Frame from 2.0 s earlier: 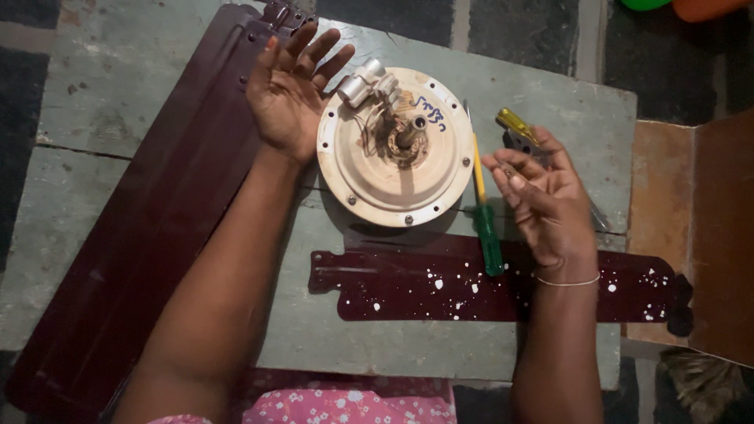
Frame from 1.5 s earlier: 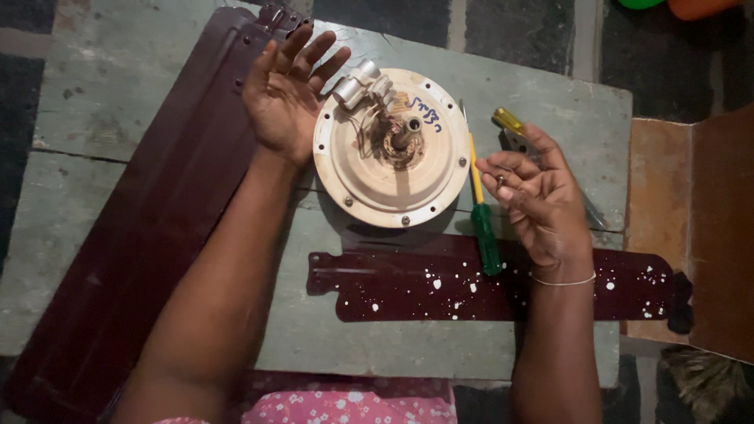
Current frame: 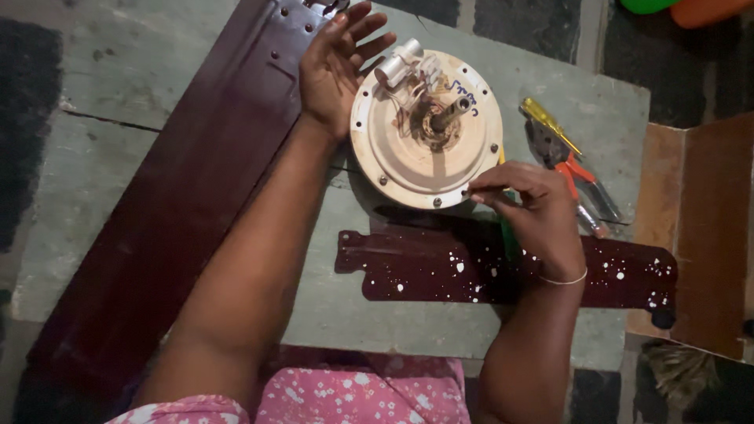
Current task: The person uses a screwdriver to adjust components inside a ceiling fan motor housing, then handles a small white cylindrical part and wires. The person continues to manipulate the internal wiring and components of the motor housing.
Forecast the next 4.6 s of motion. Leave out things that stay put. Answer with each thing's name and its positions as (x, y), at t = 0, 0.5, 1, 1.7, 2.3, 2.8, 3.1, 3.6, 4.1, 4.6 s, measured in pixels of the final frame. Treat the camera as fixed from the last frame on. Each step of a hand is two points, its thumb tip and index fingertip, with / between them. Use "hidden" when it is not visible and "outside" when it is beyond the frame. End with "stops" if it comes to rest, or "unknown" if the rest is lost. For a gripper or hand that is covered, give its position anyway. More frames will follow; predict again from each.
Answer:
white cylindrical capacitor with wires: (398, 60) (398, 60) (398, 60) (398, 60) (398, 60) (398, 60) (398, 60) (398, 60) (392, 64) (380, 81)
left hand: (337, 23)/(366, 8) (337, 22)/(365, 6) (339, 25)/(370, 10) (340, 25)/(367, 11) (343, 22)/(373, 8) (344, 25)/(373, 8) (342, 22)/(370, 12) (353, 26)/(380, 15) (373, 32)/(393, 20) (365, 27)/(407, 33)
right hand: (478, 199)/(475, 183) (477, 199)/(470, 182) (474, 200)/(466, 183) (473, 202)/(467, 182) (475, 201)/(473, 186) (479, 209)/(479, 196) (502, 204)/(500, 194) (446, 225)/(467, 221) (473, 194)/(480, 187) (476, 189)/(479, 180)

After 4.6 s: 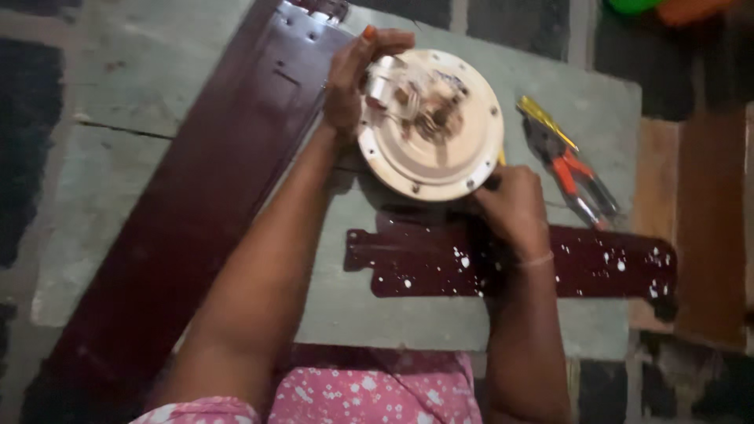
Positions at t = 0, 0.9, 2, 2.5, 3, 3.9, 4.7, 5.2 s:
round cream ceiling fan motor housing: (430, 125) (434, 128) (434, 128) (440, 125) (442, 127) (444, 130) (529, 162) (459, 111)
screwdriver with green handle and yellow shaft: (502, 158) (502, 158) (502, 158) (533, 185) (707, 163) (615, 168) stops
white cylindrical capacitor with wires: (381, 82) (384, 86) (384, 86) (394, 84) (398, 86) (407, 86) (492, 181) (411, 72)
left hand: (367, 32)/(406, 37) (317, 9)/(380, 4) (250, 0)/outside (425, 118)/(431, 57) (416, 134)/(414, 76) (413, 67)/(414, 65) (526, 193)/(469, 108) (430, 70)/(415, 30)
right hand: (475, 186)/(478, 177) (482, 199)/(477, 195) (563, 179)/(560, 159) (537, 183)/(540, 178) (676, 184)/(692, 171) (520, 137)/(507, 156) (580, 118)/(536, 127) (523, 144)/(511, 151)

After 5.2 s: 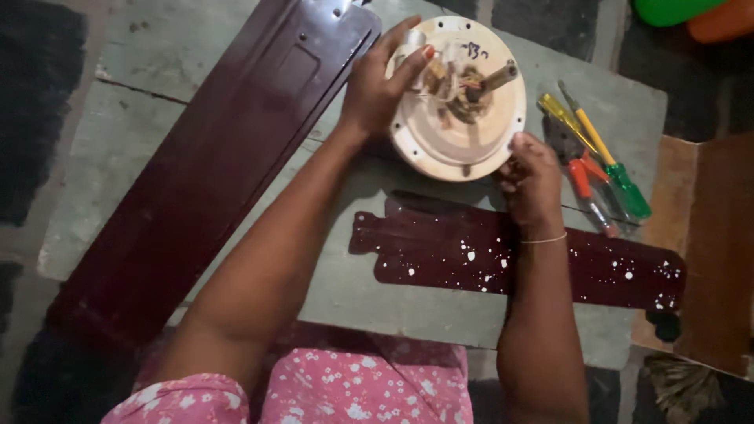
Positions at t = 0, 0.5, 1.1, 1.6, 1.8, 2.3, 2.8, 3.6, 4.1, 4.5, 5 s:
round cream ceiling fan motor housing: (457, 99) (445, 108) (441, 109) (439, 112) (437, 111) (437, 109) (440, 109) (443, 109) (440, 107) (448, 106) (446, 102)
white cylindrical capacitor with wires: (409, 52) (411, 52) (421, 42) (475, 23) stops
left hand: (430, 53)/(417, 11) (424, 53)/(414, 27) (389, 8)/(403, 11) outside outside outside outside/(406, 1) (393, 9)/(415, 13) (404, 18)/(417, 15) (417, 22)/(423, 6) (424, 47)/(427, 36)
right hand: (519, 139)/(507, 144) (498, 146)/(490, 158) (544, 130)/(510, 145) (513, 131)/(521, 105) (512, 130)/(515, 105) (463, 183)/(473, 168) (451, 182)/(448, 170) (426, 186)/(432, 177) (522, 150)/(508, 155) (525, 146)/(535, 130) (593, 118)/(589, 106)

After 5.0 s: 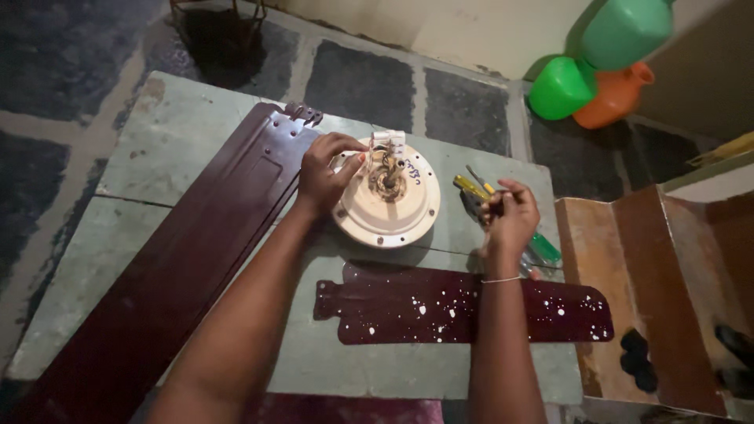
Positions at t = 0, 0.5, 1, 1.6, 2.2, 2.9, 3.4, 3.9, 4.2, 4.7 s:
white cylindrical capacitor with wires: (388, 139) (388, 139) (388, 139) (416, 152) (434, 175) (433, 177) (431, 174) (428, 173) (423, 169) (405, 170)
left hand: (362, 158)/(363, 150) (359, 158)/(358, 154) (397, 199)/(377, 174) (381, 189)/(389, 169) (386, 193)/(389, 174) (388, 187)/(392, 172) (389, 183)/(394, 153) (382, 182)/(386, 170) (382, 192)/(387, 172) (393, 197)/(387, 175)
right hand: (506, 191)/(501, 182) (446, 188)/(439, 170) (439, 182)/(432, 163) (458, 172)/(454, 155) (416, 196)/(433, 162) (407, 198)/(433, 165) (402, 195)/(428, 166) (416, 195)/(443, 160) (413, 194)/(445, 161) (415, 190)/(424, 161)

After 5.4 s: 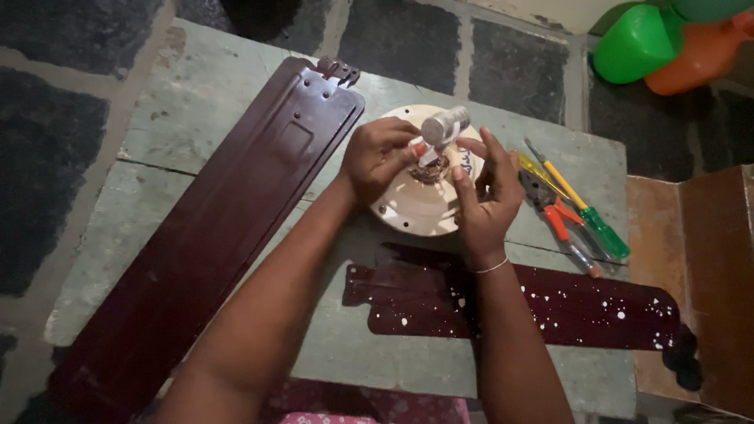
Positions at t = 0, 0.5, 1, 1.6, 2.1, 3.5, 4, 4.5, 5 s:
white cylindrical capacitor with wires: (445, 125) (442, 117) (404, 152) (409, 165) (440, 190) (485, 136) (473, 116) (476, 134) (480, 132)
left hand: (421, 147)/(423, 145) (409, 128)/(421, 125) (409, 136)/(432, 108) (415, 144)/(420, 122) (421, 166)/(418, 142) (437, 149)/(439, 126) (425, 136)/(439, 106) (433, 145)/(445, 107) (436, 162)/(440, 111)
right hand: (453, 167)/(483, 130) (443, 169)/(475, 130) (449, 168)/(467, 136) (400, 201)/(436, 184) (466, 194)/(471, 162) (479, 154)/(505, 130) (474, 156)/(499, 129) (459, 164)/(500, 112) (469, 156)/(489, 135)

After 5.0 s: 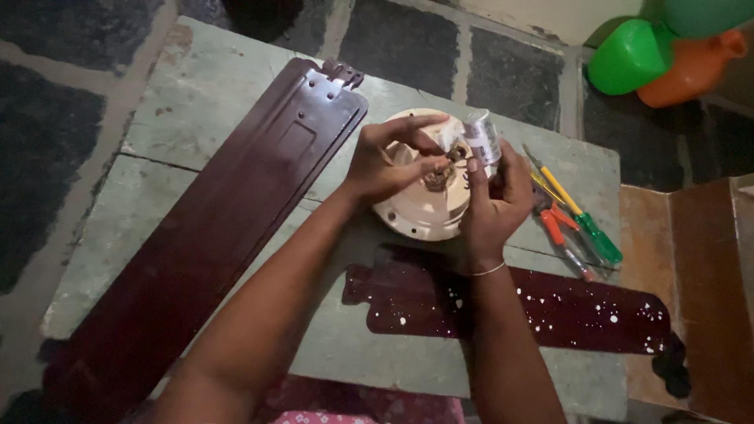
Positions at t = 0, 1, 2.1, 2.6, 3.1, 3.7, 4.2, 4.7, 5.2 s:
white cylindrical capacitor with wires: (483, 137) (470, 122) (506, 175) (498, 165) (495, 176) (480, 183) (481, 186) (515, 154) (502, 152)
left hand: (439, 165)/(444, 115) (435, 154)/(425, 121) (439, 170)/(433, 140) (434, 171)/(439, 143) (438, 170)/(439, 140) (448, 172)/(469, 140) (449, 179)/(470, 136) (439, 181)/(448, 146) (440, 171)/(441, 149)
right hand: (471, 160)/(491, 140) (478, 148)/(495, 118) (484, 189)/(505, 158) (513, 148)/(499, 137) (506, 154)/(493, 156) (515, 152)/(497, 166) (471, 199)/(477, 168) (501, 169)/(501, 156) (490, 170)/(503, 139)

